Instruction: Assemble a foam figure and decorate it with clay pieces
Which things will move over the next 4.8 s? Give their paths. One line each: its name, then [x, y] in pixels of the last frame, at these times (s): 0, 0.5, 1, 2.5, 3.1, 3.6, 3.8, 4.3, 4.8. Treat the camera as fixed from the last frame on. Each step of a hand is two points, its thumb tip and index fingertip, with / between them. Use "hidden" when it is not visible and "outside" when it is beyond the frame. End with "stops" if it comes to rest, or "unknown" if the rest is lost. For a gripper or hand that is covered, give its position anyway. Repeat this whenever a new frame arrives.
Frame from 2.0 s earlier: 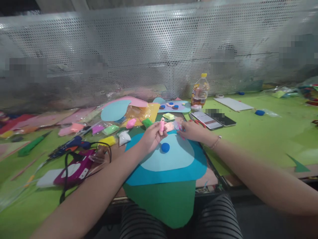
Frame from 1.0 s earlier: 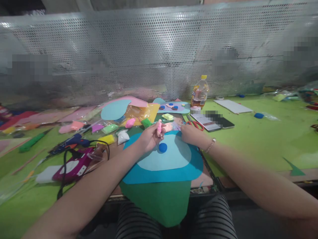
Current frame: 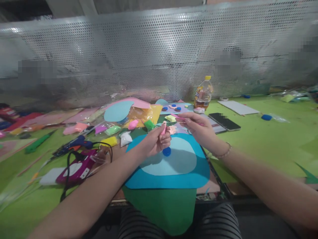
left hand: [165, 123]/[168, 131] [163, 122]/[167, 132] [162, 124]/[165, 134] [163, 124]/[165, 132] [166, 128]/[166, 134] stops
right hand: [186, 120]/[181, 117] [187, 124]/[176, 120] [181, 126]/[173, 122] [183, 130]/[172, 126] [181, 132]/[170, 129] stops

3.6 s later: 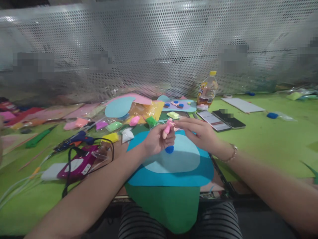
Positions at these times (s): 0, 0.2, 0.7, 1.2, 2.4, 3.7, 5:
pink sculpting tool: hidden hidden hidden hidden hidden [187, 136] [193, 131]
left hand: [171, 125]/[170, 133] [172, 124]/[167, 133] [172, 124]/[167, 133] [172, 125]/[169, 133] [169, 127]/[163, 136] [165, 119]/[166, 130] [172, 122]/[171, 130]
right hand: [185, 128]/[174, 126] [185, 129]/[173, 127] [185, 128]/[174, 126] [185, 129]/[173, 127] [183, 134]/[170, 132] [183, 135]/[171, 131] [184, 131]/[177, 129]

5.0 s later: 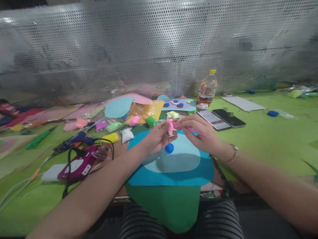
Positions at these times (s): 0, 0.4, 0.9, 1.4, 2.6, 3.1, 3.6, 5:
pink sculpting tool: [193, 131] [194, 131] [194, 132] [193, 130] [189, 124] [192, 121] [191, 124] [194, 125]
left hand: [172, 122]/[171, 130] [173, 123]/[174, 128] [173, 123]/[176, 126] [172, 122]/[173, 130] [172, 125]/[171, 125] [170, 123]/[169, 124] [170, 123]/[169, 124] [167, 121]/[166, 124]
right hand: [184, 130]/[177, 129] [184, 131]/[177, 129] [183, 131]/[177, 130] [184, 129]/[178, 129] [184, 125]/[179, 125] [184, 121]/[180, 120] [183, 125]/[176, 124] [186, 126]/[181, 126]

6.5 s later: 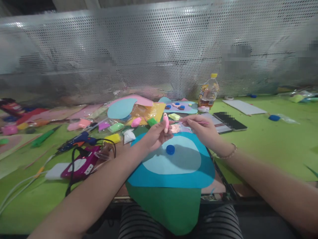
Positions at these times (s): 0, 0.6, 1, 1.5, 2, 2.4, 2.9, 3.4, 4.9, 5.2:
pink sculpting tool: [185, 121] [190, 132] [189, 134] [189, 135] [190, 137] [190, 135] [190, 133] [189, 131] [189, 130] hidden
left hand: [167, 120]/[172, 124] [174, 127]/[171, 126] [174, 127]/[170, 128] [170, 124]/[168, 126] [168, 122]/[165, 125] [169, 123]/[166, 126] [168, 122]/[167, 124] [167, 122]/[166, 124] [168, 126]/[167, 124] [166, 122]/[169, 124]
right hand: [187, 121]/[182, 120] [181, 131]/[172, 126] [182, 132]/[173, 130] [182, 134]/[173, 132] [185, 135]/[174, 134] [183, 133]/[173, 132] [186, 132]/[177, 132] [183, 131]/[174, 128] [183, 123]/[181, 120] [182, 134]/[179, 131]

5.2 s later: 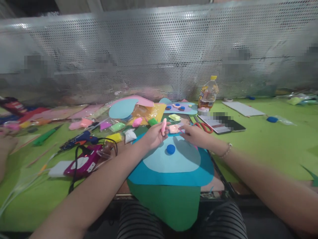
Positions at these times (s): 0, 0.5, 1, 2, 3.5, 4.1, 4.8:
small pink clay figure: [164, 127] [163, 127] [166, 132] hidden [163, 129] [165, 131] [169, 135]
bag of bright pink clay: [137, 122] [137, 122] [137, 122] [142, 117] [174, 128] [175, 130] [178, 131]
left hand: [166, 122]/[170, 124] [165, 118]/[168, 126] [172, 126]/[171, 130] [145, 119]/[139, 114] [167, 132]/[167, 129] [168, 132]/[166, 132] [168, 133]/[168, 137]

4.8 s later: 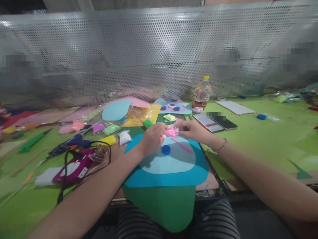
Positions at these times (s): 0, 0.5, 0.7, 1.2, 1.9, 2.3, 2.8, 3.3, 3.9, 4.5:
small pink clay figure: [163, 136] [161, 132] [163, 133] [160, 132] [153, 125] [153, 125] [154, 125] [156, 126] [158, 130] [159, 129]
bag of bright pink clay: [171, 132] [169, 130] [170, 131] [170, 130] [166, 128] [167, 130] [167, 132] [168, 133] [175, 117] [179, 124]
left hand: [162, 134]/[163, 138] [163, 131]/[162, 134] [164, 133]/[164, 134] [164, 132]/[163, 133] [167, 130]/[153, 129] [168, 129]/[152, 129] [169, 131]/[152, 130] [168, 130]/[156, 130] [161, 125]/[162, 127] [162, 124]/[164, 124]
right hand: [176, 134]/[173, 133] [173, 135]/[173, 135] [173, 133]/[173, 135] [186, 115]/[187, 118] [182, 131]/[171, 126] [184, 134]/[174, 130] [183, 134]/[176, 136] [171, 137]/[170, 135] [180, 118]/[187, 126] [183, 128]/[179, 121]

